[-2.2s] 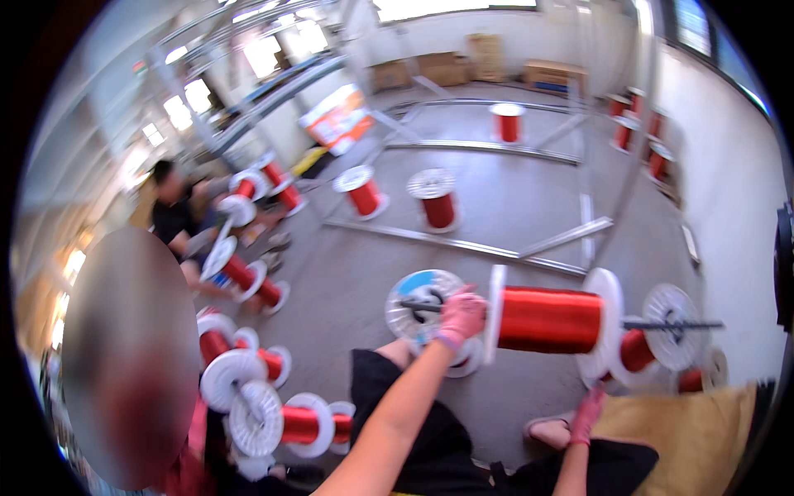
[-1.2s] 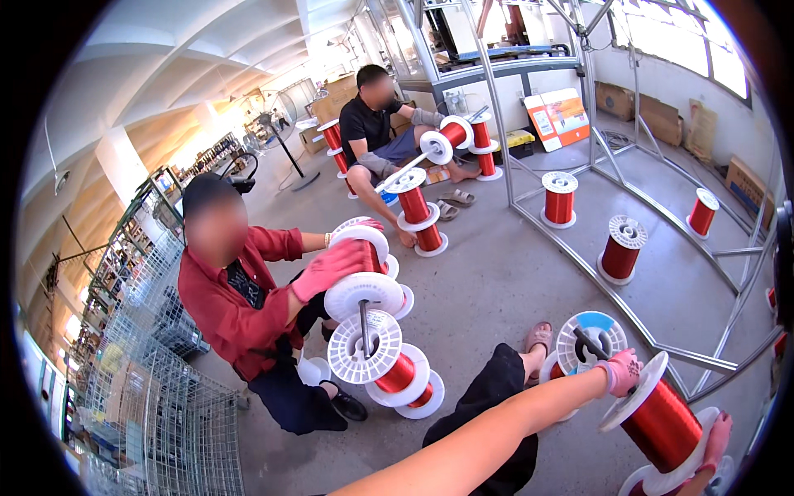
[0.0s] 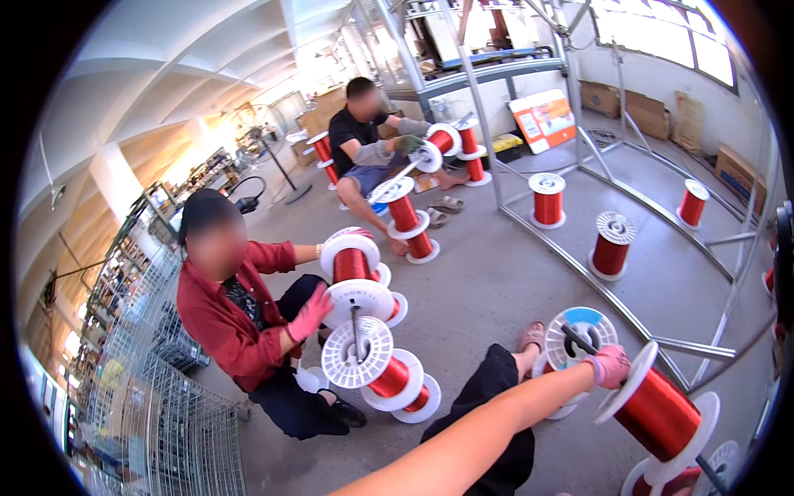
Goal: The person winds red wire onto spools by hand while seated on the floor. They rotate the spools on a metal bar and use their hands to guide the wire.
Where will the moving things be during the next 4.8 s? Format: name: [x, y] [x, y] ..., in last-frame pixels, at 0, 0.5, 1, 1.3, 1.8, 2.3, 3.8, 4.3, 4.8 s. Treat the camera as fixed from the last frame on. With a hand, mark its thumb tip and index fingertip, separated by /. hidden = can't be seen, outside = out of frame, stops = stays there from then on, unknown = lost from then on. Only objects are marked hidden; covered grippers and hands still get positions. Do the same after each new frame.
large white spool of red wire: [658, 415] [658, 417] [659, 414] [660, 414] [655, 418] [649, 414] [648, 410] [640, 406] [640, 403]
left hand: [617, 382]/[613, 376] [618, 386]/[616, 377] [615, 388]/[613, 381] [616, 382]/[614, 377] [607, 377]/[603, 373] [607, 378]/[604, 372] [605, 374]/[602, 367] stops
right hand: [675, 480]/[683, 478] [719, 403]/[721, 403] [647, 479]/[663, 470] outside/[650, 494] outside/[683, 494] [712, 392]/[712, 404] [703, 390]/[706, 399] [610, 493]/[612, 493] [625, 492]/[627, 491]

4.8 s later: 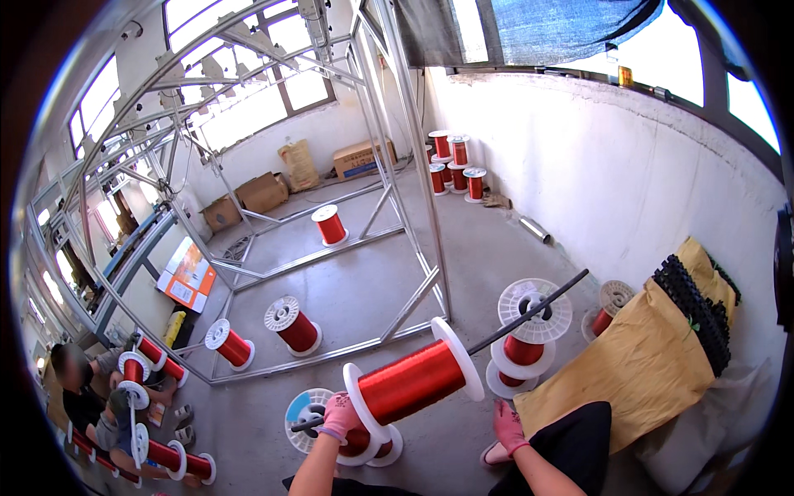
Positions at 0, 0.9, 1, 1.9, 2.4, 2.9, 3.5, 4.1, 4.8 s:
right hand: [496, 405]/[499, 401] [433, 320]/[446, 321] [458, 353]/[463, 340] [505, 364]/[510, 353] [436, 321]/[446, 321] [492, 424]/[495, 418] [512, 387]/[514, 386] [447, 329]/[458, 319] [506, 420]/[509, 414]

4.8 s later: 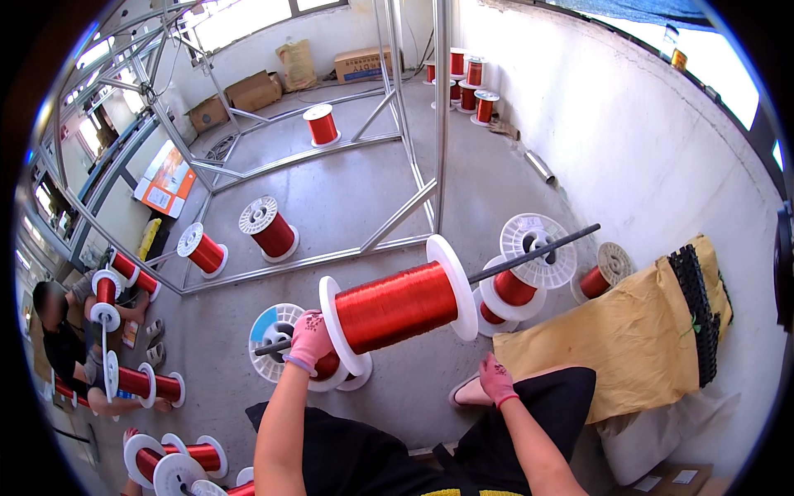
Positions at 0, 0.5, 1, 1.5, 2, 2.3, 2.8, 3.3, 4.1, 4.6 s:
large white spool of red wire: [396, 306] [402, 306] [418, 298] [421, 295] [413, 295] [413, 296] [413, 294] [414, 295] [409, 300] [395, 306]
left hand: [333, 331]/[328, 327] [335, 329]/[330, 330] [349, 326]/[345, 327] [355, 324]/[349, 320] [351, 321]/[344, 317] [350, 322]/[344, 318] [350, 321]/[345, 317] [350, 323]/[344, 319] [336, 328]/[334, 328] [333, 330]/[329, 325]
right hand: [484, 362]/[488, 355] [506, 254]/[508, 250] [447, 230]/[454, 229] [451, 221]/[460, 219] [442, 224]/[453, 223] [441, 224]/[451, 224] [443, 223]/[453, 223] [442, 224]/[453, 222] [475, 380]/[478, 367] [473, 367]/[478, 362]

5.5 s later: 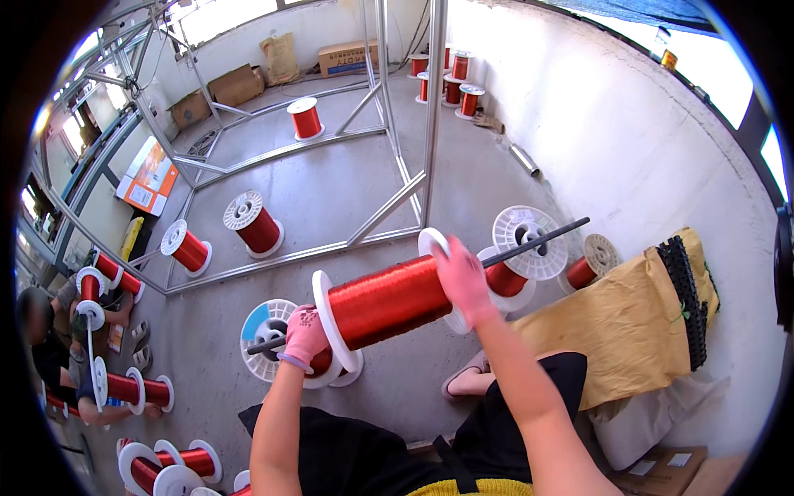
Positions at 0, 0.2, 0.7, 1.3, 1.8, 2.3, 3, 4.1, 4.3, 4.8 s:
large white spool of red wire: [388, 303] [391, 299] [388, 300] [390, 299] [390, 299] [386, 300] [393, 300] [390, 299] [394, 299] [409, 292]
right hand: [441, 256]/[447, 247] [472, 369]/[474, 363] [466, 359]/[470, 352] [434, 205]/[444, 209] [461, 347]/[466, 336] [470, 343]/[472, 344] [418, 228]/[433, 228] [482, 334]/[484, 326] [486, 242]/[483, 236] [437, 223]/[448, 224]

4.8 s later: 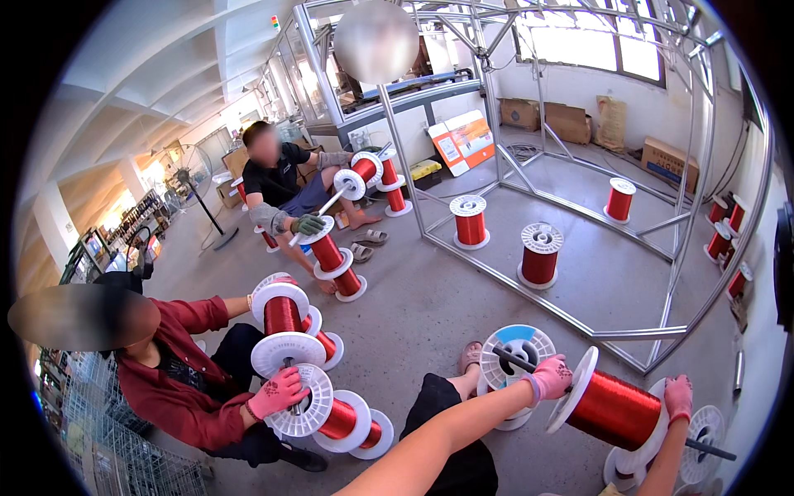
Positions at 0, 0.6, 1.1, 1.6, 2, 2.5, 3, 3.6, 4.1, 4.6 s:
large white spool of red wire: [615, 409] [603, 408] [598, 403] [602, 406] [601, 405] [599, 404] [600, 405] [605, 408] [597, 401] [597, 403]
right hand: [671, 377]/[675, 383] [586, 487]/[592, 483] [636, 472]/[639, 466] [662, 374]/[663, 385] [588, 485]/[598, 480] [599, 485]/[604, 483] [648, 472]/[646, 465] [665, 389]/[669, 389] [599, 477]/[607, 475] [617, 483]/[623, 480]

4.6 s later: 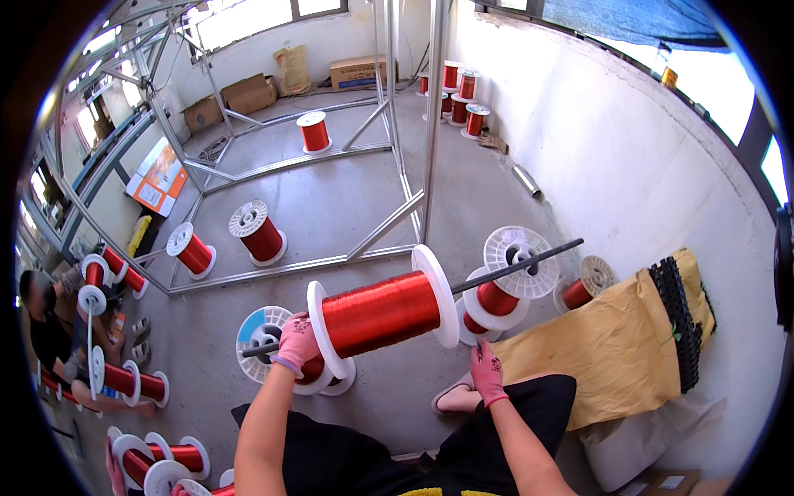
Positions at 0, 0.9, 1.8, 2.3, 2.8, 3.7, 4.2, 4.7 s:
large white spool of red wire: [381, 314] [388, 315] [382, 316] [389, 312] [394, 311] [402, 306] stops
left hand: [322, 331]/[320, 325] [323, 332]/[323, 333] [320, 328]/[319, 328] [321, 329]/[320, 333] [333, 333]/[327, 334] [341, 329]/[338, 328] stops
right hand: [476, 348]/[480, 340] [418, 244]/[431, 248] [454, 376]/[461, 363] [449, 375]/[456, 361] [461, 357]/[465, 350] [451, 249]/[455, 237] [454, 247]/[456, 235] unknown

